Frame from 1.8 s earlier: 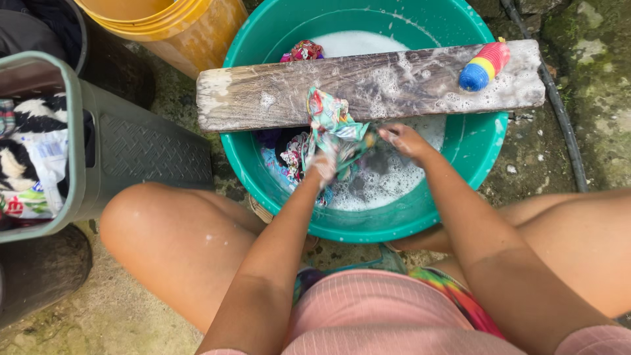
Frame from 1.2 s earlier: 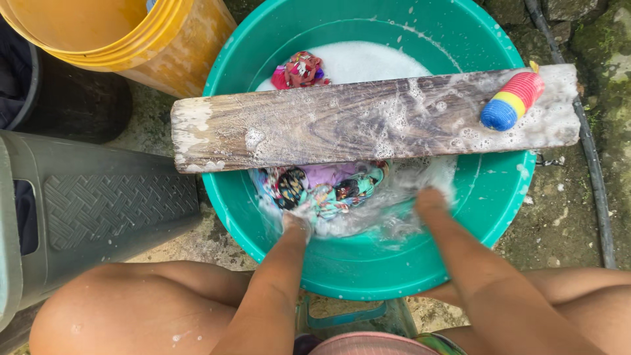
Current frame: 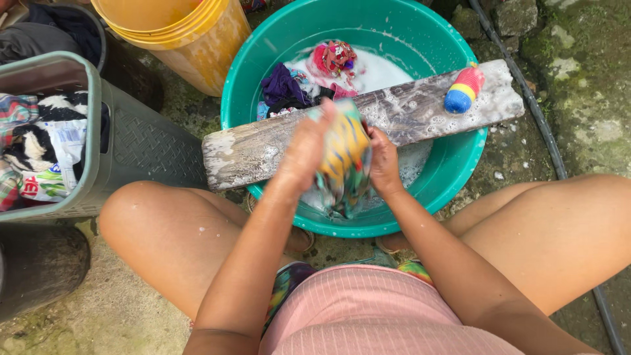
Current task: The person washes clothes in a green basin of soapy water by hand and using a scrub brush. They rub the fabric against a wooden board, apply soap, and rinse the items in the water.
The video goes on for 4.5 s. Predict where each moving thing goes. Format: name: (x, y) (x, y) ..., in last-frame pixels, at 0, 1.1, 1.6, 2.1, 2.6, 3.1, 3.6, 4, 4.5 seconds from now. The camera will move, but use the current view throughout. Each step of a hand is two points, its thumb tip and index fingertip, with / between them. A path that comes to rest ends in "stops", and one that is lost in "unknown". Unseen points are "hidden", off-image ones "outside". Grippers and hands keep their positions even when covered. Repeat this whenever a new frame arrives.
mint green patterned garment: (343, 158) (341, 88) (342, 128) (343, 92) (320, 121) (377, 109) (332, 105) (338, 139) (375, 117)
left hand: (329, 107)/(342, 128) (302, 43)/(328, 40) (342, 88)/(359, 97) (284, 34)/(343, 42) (328, 86)/(355, 93) (306, 86)/(311, 89) (272, 61)/(329, 59) (352, 104)/(377, 114) (349, 141)/(331, 125)
right hand: (365, 139)/(358, 135) (358, 115)/(363, 89) (342, 87)/(342, 97) (403, 63)/(400, 50) (339, 82)/(338, 82) (453, 61)/(446, 86) (360, 126)/(360, 116) (359, 95)/(357, 109) (417, 68)/(403, 86)

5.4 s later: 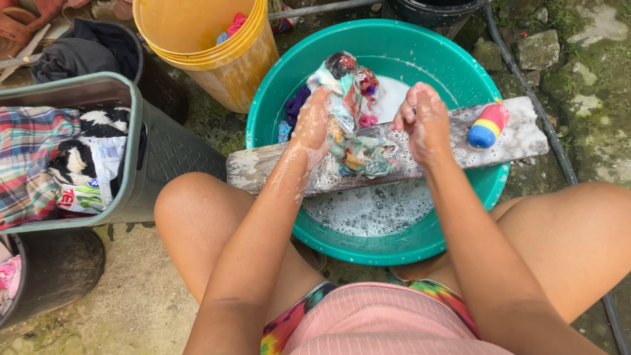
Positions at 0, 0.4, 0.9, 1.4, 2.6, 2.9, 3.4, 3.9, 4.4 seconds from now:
mint green patterned garment: (347, 123) (364, 121) (371, 137) (379, 120) (387, 149) (369, 154) (359, 156) (369, 142) (415, 148)
left hand: (332, 86)/(351, 87) (314, 83)/(320, 89) (372, 106)/(384, 128) (329, 54)/(359, 64) (363, 126)/(374, 126) (352, 129)/(340, 121) (326, 115)/(344, 130) (367, 125)/(379, 137) (390, 110)/(375, 138)
right hand: (398, 100)/(394, 109) (412, 87)/(402, 99) (440, 76)/(412, 102) (454, 105)/(413, 113) (418, 127)/(416, 139) (381, 135)/(386, 145) (370, 154)/(372, 145) (382, 126)/(380, 138) (455, 120)/(440, 122)

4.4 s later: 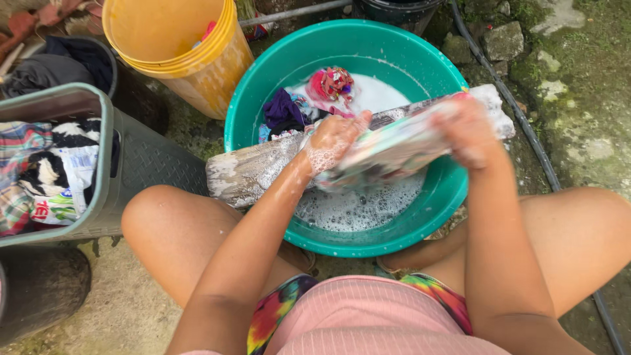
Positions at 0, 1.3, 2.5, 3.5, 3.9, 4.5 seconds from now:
mint green patterned garment: (389, 148) (359, 148) (341, 144) (367, 157) (369, 162) (351, 158)
left hand: (364, 113)/(352, 140) (338, 109)/(355, 122) (310, 119)/(330, 118) (333, 126)/(346, 139) (343, 126)/(356, 132) (325, 119)/(331, 121)
right hand: (421, 120)/(410, 122) (362, 134)/(359, 139) (368, 145)/(365, 138) (382, 112)/(373, 120) (355, 104)/(351, 110) (340, 148)/(338, 144)

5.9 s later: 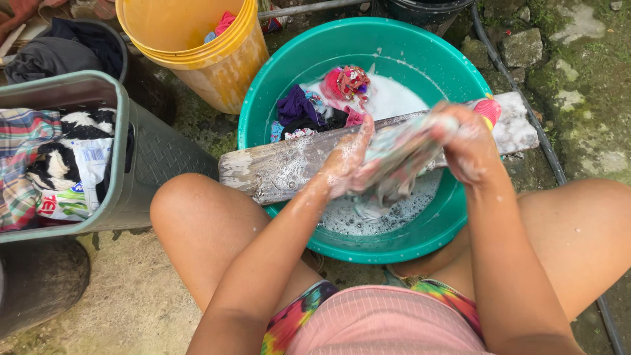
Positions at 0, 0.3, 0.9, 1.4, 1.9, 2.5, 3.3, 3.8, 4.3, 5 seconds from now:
mint green patterned garment: (399, 158) (384, 161) (377, 151) (372, 152) (382, 150) (387, 184) (398, 169) (384, 142) (376, 147) (380, 150)
pink, yellow and blue scrubber: (484, 116) (484, 116) (484, 116) (484, 116) (484, 116) (484, 116) (484, 116) (474, 94) (438, 89) (433, 155)
left hand: (373, 124)/(390, 140) (362, 134)/(386, 143) (418, 164)/(415, 170) (374, 128)/(397, 135) (371, 139)/(372, 140) (383, 164)/(395, 167) (357, 144)/(387, 153) (328, 153)/(323, 153) (320, 160)/(314, 160) (332, 135)/(349, 141)
right hand: (417, 136)/(417, 134) (369, 128)/(370, 130) (369, 117)/(368, 118) (363, 157)/(368, 139) (403, 122)/(416, 119) (403, 178)/(397, 157) (439, 133)/(427, 136) (457, 98)/(479, 66) (409, 109)/(416, 95) (432, 141)/(427, 141)

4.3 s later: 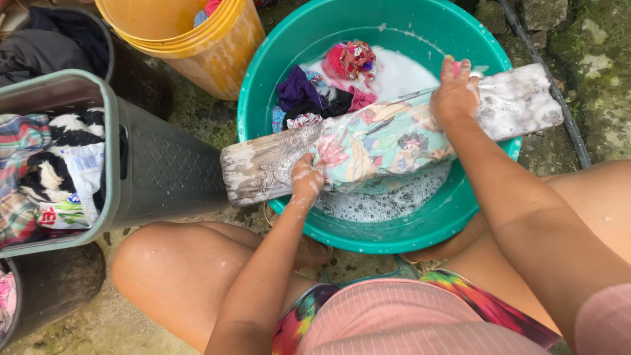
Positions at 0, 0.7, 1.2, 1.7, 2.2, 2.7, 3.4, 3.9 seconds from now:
mint green patterned garment: (385, 146) (389, 149) (413, 134) (389, 149) (390, 139) (401, 140) (409, 148) (406, 141)
pink, yellow and blue scrubber: (454, 81) (448, 155) (503, 66) (470, 94) (469, 83) (467, 136) (466, 70) (440, 96)
left hand: (325, 161)/(319, 161) (337, 137)/(355, 141) (329, 133)/(338, 138) (318, 154)/(336, 155) (319, 150)/(333, 152) (325, 140)/(351, 143) (342, 159)/(343, 145) (330, 163)/(321, 161)
right hand: (421, 101)/(429, 85) (446, 137)/(441, 136) (479, 76)/(502, 48) (444, 95)/(443, 73) (435, 90)/(451, 83) (453, 132)/(492, 118) (442, 80)/(490, 46) (420, 99)/(426, 89)

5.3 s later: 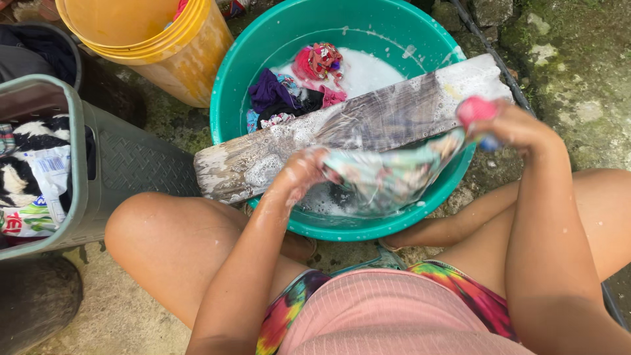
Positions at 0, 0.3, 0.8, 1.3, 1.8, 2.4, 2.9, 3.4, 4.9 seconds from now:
mint green patterned garment: (389, 173) (392, 130) (401, 129) (379, 135) (387, 132) (390, 123) (365, 124) (370, 132) (353, 125)
pink, yellow and blue scrubber: (480, 120) (337, 125) (327, 130) (477, 68) (495, 69) stops
left hand: (327, 155)/(333, 159) (299, 148)/(303, 147) (300, 147)/(301, 148) (292, 133)/(278, 134) (337, 149)/(326, 151) (315, 107)/(345, 112) (342, 96)/(358, 98) (343, 99)/(367, 100) (309, 77)/(363, 85)
right hand: (469, 130)/(472, 119) (358, 124)/(362, 98) (339, 126)/(344, 117) (460, 87)/(471, 51) (441, 115)/(459, 115) (448, 85)/(450, 76) (335, 122)/(329, 118) (407, 72)/(411, 94) (374, 105)/(371, 92)

